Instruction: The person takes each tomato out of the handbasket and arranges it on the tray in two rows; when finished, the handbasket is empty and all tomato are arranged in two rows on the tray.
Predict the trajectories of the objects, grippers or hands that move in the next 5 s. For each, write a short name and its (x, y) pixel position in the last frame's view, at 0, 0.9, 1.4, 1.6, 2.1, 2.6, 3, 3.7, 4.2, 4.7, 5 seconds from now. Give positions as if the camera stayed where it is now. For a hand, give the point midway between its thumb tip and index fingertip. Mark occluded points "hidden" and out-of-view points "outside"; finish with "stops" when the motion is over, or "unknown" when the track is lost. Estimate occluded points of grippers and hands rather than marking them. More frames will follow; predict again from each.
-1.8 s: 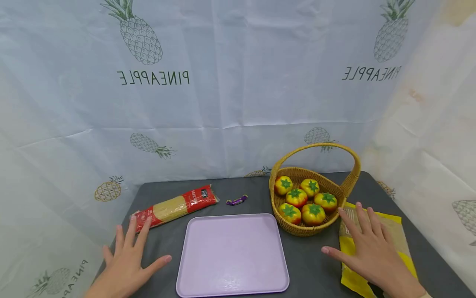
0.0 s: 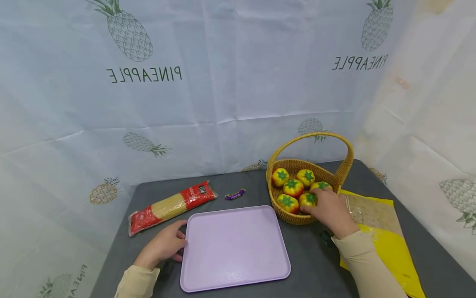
yellow-red tomato: (308, 201) (307, 194) (270, 194) (251, 199) (212, 218) (204, 225) (201, 228) stops
right hand: (308, 204) (307, 195) (269, 195) (250, 202) (208, 221) (200, 229) (197, 232) (196, 233) (196, 233) (202, 225) (234, 218)

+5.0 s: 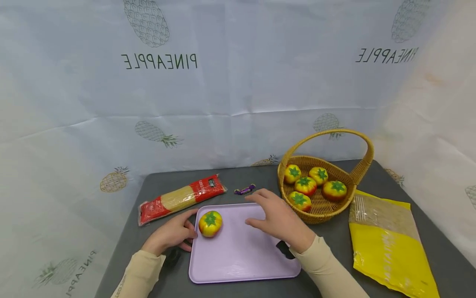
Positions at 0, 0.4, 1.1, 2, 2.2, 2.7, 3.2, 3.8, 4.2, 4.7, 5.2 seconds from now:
yellow-red tomato: (334, 190) (334, 190) (336, 191) (333, 190) (333, 190) (333, 188) (322, 187) (274, 194) (250, 209) (239, 219) (238, 220)
right hand: (246, 213) (315, 194) (336, 192) (334, 191) (334, 191) (334, 190) (322, 189) (274, 198) (248, 213) (238, 223) (236, 225)

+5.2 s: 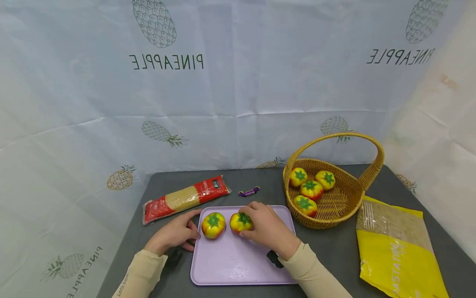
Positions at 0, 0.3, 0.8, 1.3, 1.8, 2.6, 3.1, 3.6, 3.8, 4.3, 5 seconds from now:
yellow-red tomato: (305, 206) (305, 206) (305, 206) (305, 206) (305, 206) (305, 206) (305, 206) (306, 203) (307, 203) (307, 203) (309, 197)
right hand: (239, 227) (239, 228) (240, 227) (239, 227) (239, 225) (284, 203) (307, 200) (306, 204) (306, 204) (307, 206) (312, 198)

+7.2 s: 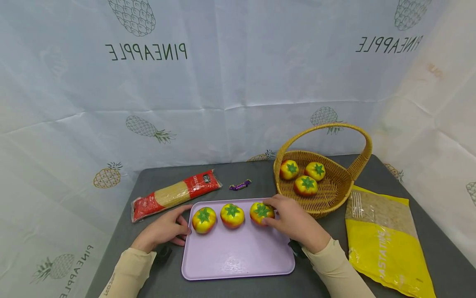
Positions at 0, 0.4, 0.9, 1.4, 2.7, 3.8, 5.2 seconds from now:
yellow-red tomato: (306, 185) (306, 185) (306, 185) (306, 185) (306, 186) (305, 188) (224, 230)
right hand: (263, 214) (263, 216) (264, 215) (271, 209) (310, 187) (309, 189) (227, 233)

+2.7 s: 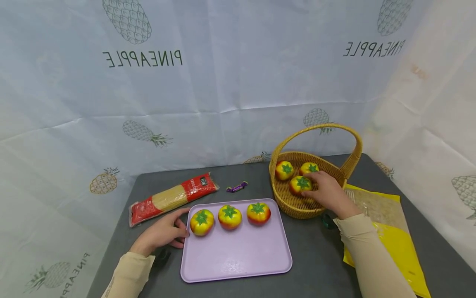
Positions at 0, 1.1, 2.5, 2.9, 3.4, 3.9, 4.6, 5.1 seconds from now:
yellow-red tomato: (300, 185) (299, 187) (222, 230) (208, 245) (204, 252) (202, 254) (202, 256) (202, 259)
right hand: (304, 186) (303, 188) (225, 233) (209, 250) (203, 257) stops

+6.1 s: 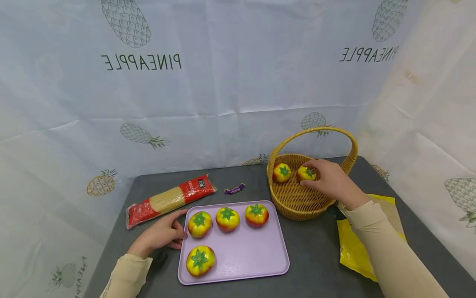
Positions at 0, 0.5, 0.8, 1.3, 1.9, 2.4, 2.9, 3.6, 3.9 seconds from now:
yellow-red tomato: (306, 174) (305, 174) (306, 174) (305, 174) (302, 175) (292, 185) (259, 221) (233, 247) (232, 250)
right hand: (303, 176) (307, 171) (309, 172) (306, 174) (302, 175) (290, 188) (256, 224) (229, 255) (227, 258)

